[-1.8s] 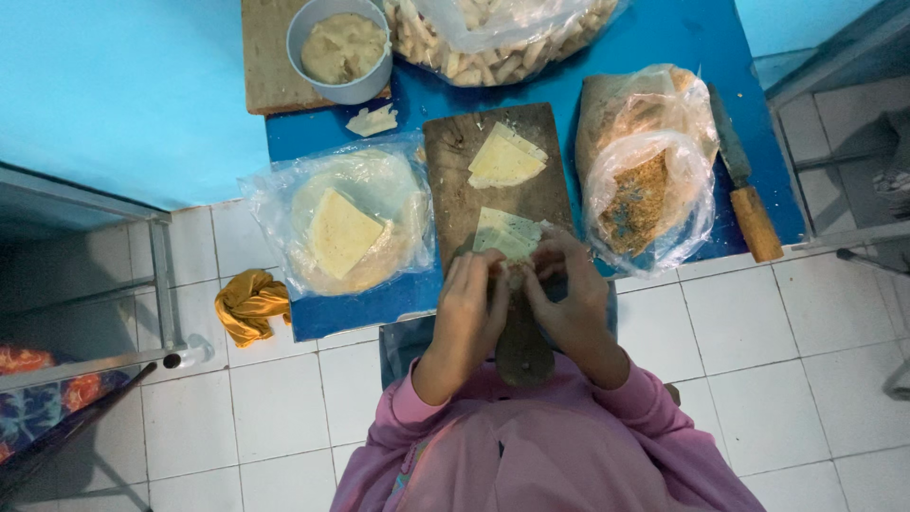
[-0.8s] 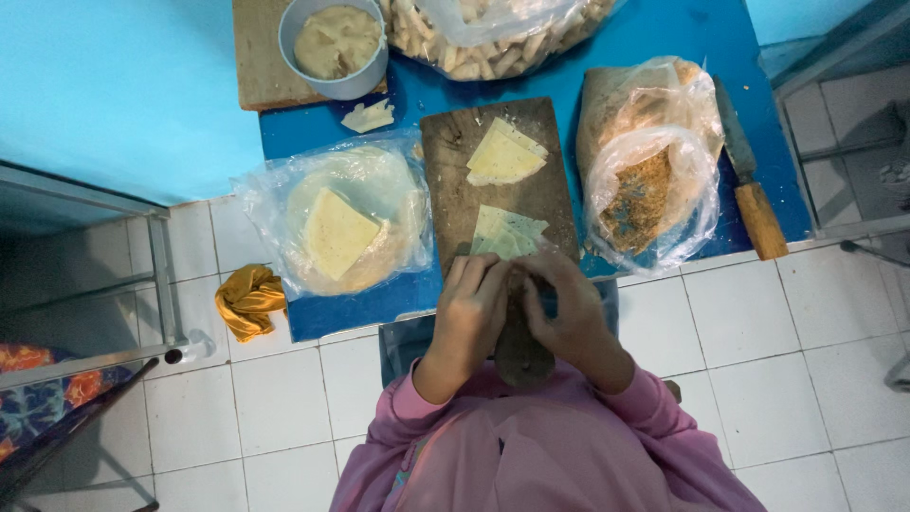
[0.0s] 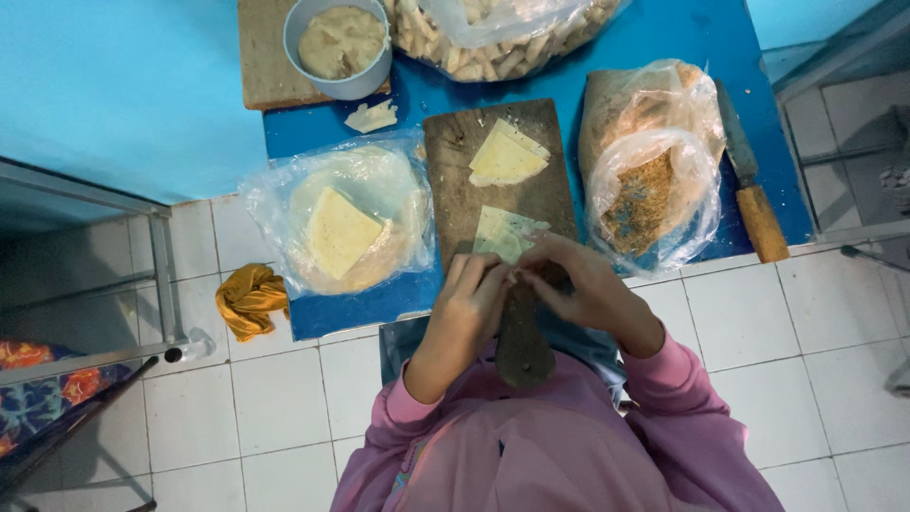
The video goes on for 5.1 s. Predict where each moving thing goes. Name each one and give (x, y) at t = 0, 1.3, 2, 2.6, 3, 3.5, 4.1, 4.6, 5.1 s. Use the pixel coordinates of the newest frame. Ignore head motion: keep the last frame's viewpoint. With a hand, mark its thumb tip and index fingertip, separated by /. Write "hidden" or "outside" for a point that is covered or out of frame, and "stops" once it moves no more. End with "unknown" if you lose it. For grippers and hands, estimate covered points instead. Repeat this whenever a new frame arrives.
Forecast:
thin pastry wrapper: (506, 242) (508, 245) (507, 242) (505, 237) (504, 234) (504, 227) (512, 234) (585, 122) hidden
left hand: (507, 287)/(509, 266) (495, 296)/(506, 269) (505, 285)/(507, 266) (492, 276)/(506, 259) (492, 270)/(500, 253) (489, 254)/(493, 239) (507, 261)/(487, 214) (505, 265)/(467, 217) (490, 270)/(466, 255)
right hand: (529, 283)/(527, 254) (531, 283)/(524, 262) (524, 278)/(517, 245) (528, 262)/(521, 197) (523, 263)/(517, 221) (523, 256)/(505, 226) (530, 245)/(537, 183) (612, 143)/(583, 69) (641, 230)/(646, 178)

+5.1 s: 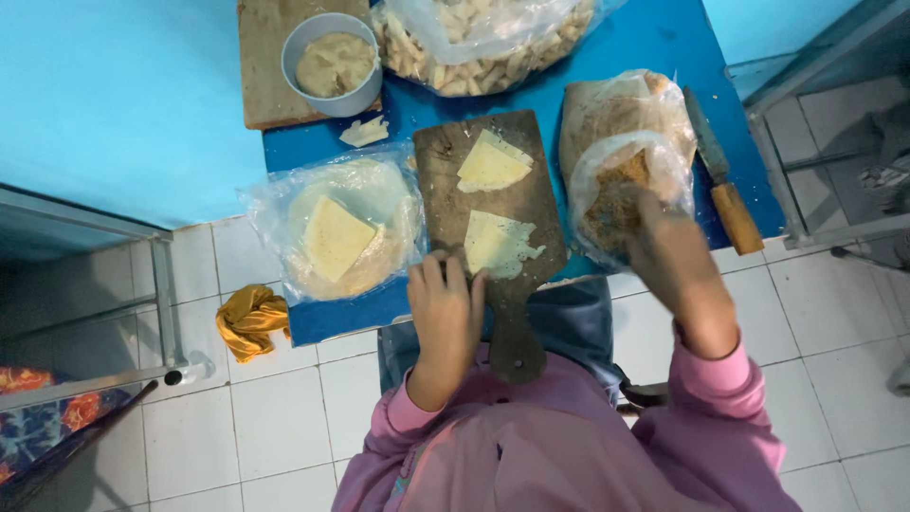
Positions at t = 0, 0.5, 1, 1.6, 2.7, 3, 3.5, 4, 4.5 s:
left hand: (483, 277)/(460, 263) (481, 278)/(464, 248) (471, 273)/(467, 249) (475, 279)/(471, 251) (488, 280)/(488, 254) (493, 280)/(494, 259) stops
right hand: (627, 234)/(628, 183) (606, 221)/(638, 174) (623, 219)/(629, 181) (493, 271)/(494, 246) (547, 267)/(556, 233) (527, 266)/(536, 218) (516, 268)/(529, 236) (519, 294)/(522, 256) (520, 287)/(516, 258)

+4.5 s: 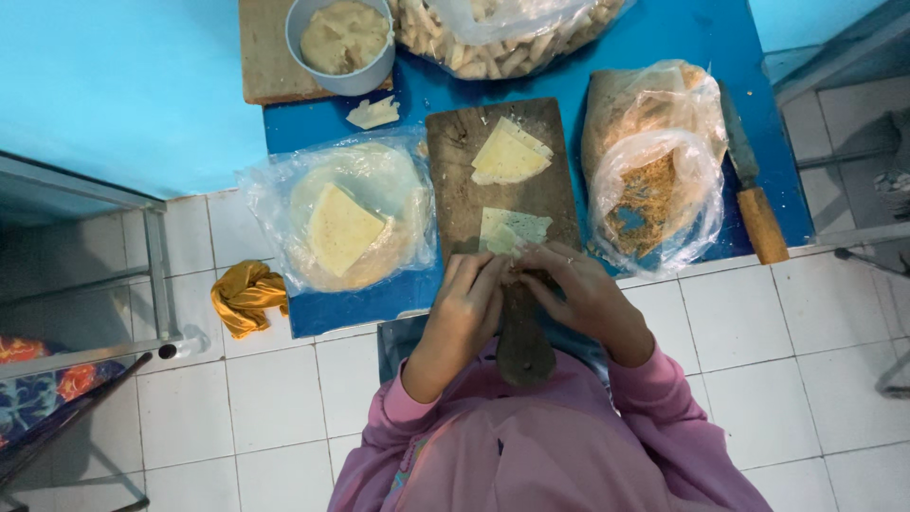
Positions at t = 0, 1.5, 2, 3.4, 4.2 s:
thin pastry wrapper: (510, 239) (510, 238) (501, 235) (497, 221) (523, 247)
left hand: (494, 287)/(505, 255) (497, 276)/(502, 259) (494, 271)/(502, 256) (479, 238)/(477, 211) (494, 253)/(475, 215)
right hand: (527, 281)/(526, 252) (521, 272)/(521, 253) (523, 264)/(512, 218) (515, 230)/(511, 196) (539, 256)/(539, 188)

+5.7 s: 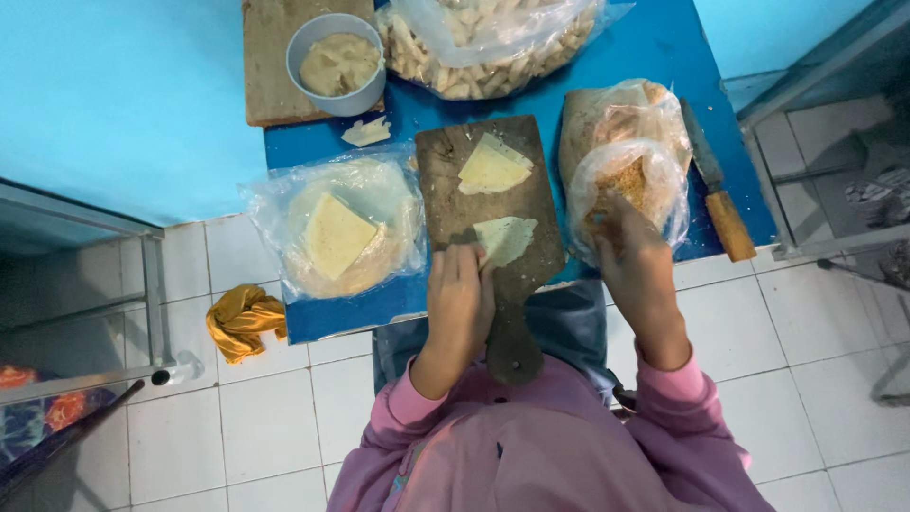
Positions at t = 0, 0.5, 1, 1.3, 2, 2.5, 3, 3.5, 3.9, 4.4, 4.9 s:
thin pastry wrapper: (503, 240) (501, 245) (491, 257) (489, 259) (478, 255) (482, 257) (491, 258) (483, 256) (481, 256) (495, 257) (493, 255)
left hand: (489, 268)/(481, 256) (477, 256)/(469, 232) (468, 275)/(450, 233) (466, 279)/(447, 235) (469, 279)/(450, 237) (469, 283)/(450, 240) (469, 280)/(451, 239) (467, 280)/(449, 240) (469, 283)/(457, 253) (462, 279)/(465, 265) (483, 282)/(484, 263)
right hand: (607, 241)/(613, 198) (616, 231)/(627, 182) (617, 237)/(620, 195) (620, 216)/(641, 172) (507, 273)/(488, 240) (531, 259)/(514, 237) (612, 232)/(614, 194) (506, 273)/(501, 254) (510, 265)/(498, 238) (576, 248)/(594, 217) (521, 265)/(540, 210)

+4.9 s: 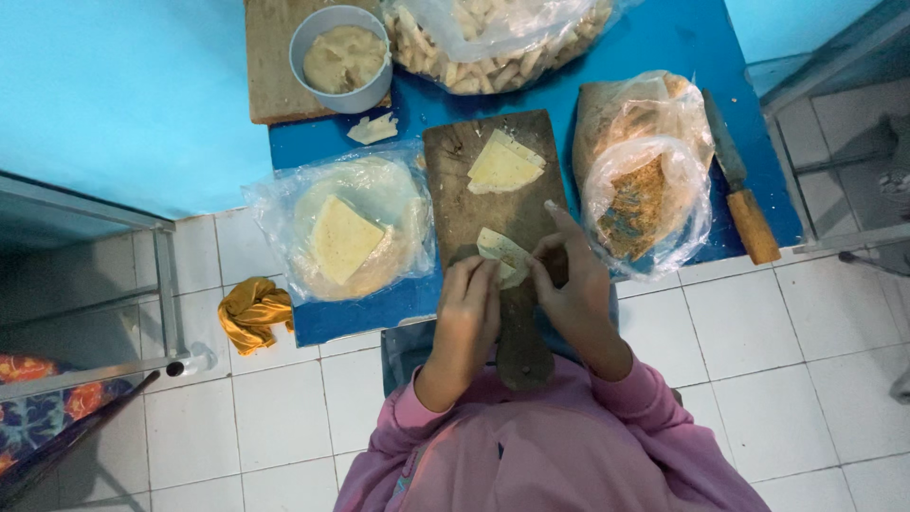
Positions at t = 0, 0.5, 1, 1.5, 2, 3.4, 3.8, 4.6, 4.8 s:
left hand: (492, 280)/(494, 260) (497, 282)/(497, 264) (500, 282)/(499, 261) (501, 279)/(500, 265) (503, 282)/(503, 265) (494, 281)/(498, 270) (493, 277)/(493, 266) (484, 267)/(491, 255) (482, 264)/(488, 251)
right hand: (532, 262)/(552, 206) (520, 269)/(547, 225) (523, 272)/(561, 214) (526, 270)/(547, 228) (521, 280)/(530, 242) (521, 272)/(513, 219) (515, 275)/(505, 243) (512, 252)/(490, 217) (509, 265)/(494, 228)

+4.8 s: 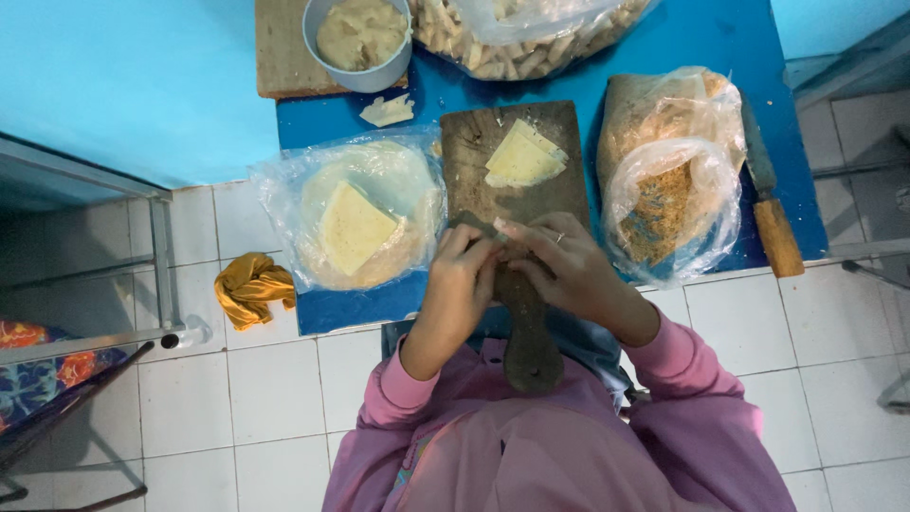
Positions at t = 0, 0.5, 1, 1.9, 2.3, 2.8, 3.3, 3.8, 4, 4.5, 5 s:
thin pastry wrapper: (500, 245) (499, 233) (511, 226) hidden hidden hidden hidden hidden hidden hidden hidden
small stack of yellow pastry wrappers: (525, 155) (525, 155) (525, 155) (521, 131) (520, 135) (509, 228) (510, 236) stops
left hand: (491, 256)/(498, 243) (492, 233)/(492, 217) (514, 243)/(496, 197) (499, 141)/(489, 110) (507, 125)/(501, 117) (489, 236)/(478, 200) (488, 259)/(478, 221) (482, 260)/(471, 218) (482, 259)/(468, 217) (485, 252)/(460, 211) (485, 254)/(460, 213)
right hand: (519, 260)/(508, 221) (520, 240)/(498, 208) (530, 236)/(530, 165) (659, 140)/(682, 90) (644, 196)/(657, 153) (626, 212)/(640, 163) (632, 226)/(632, 180) (648, 198)/(657, 161) (577, 223)/(587, 201) (511, 263)/(498, 226) (538, 248)/(521, 220)

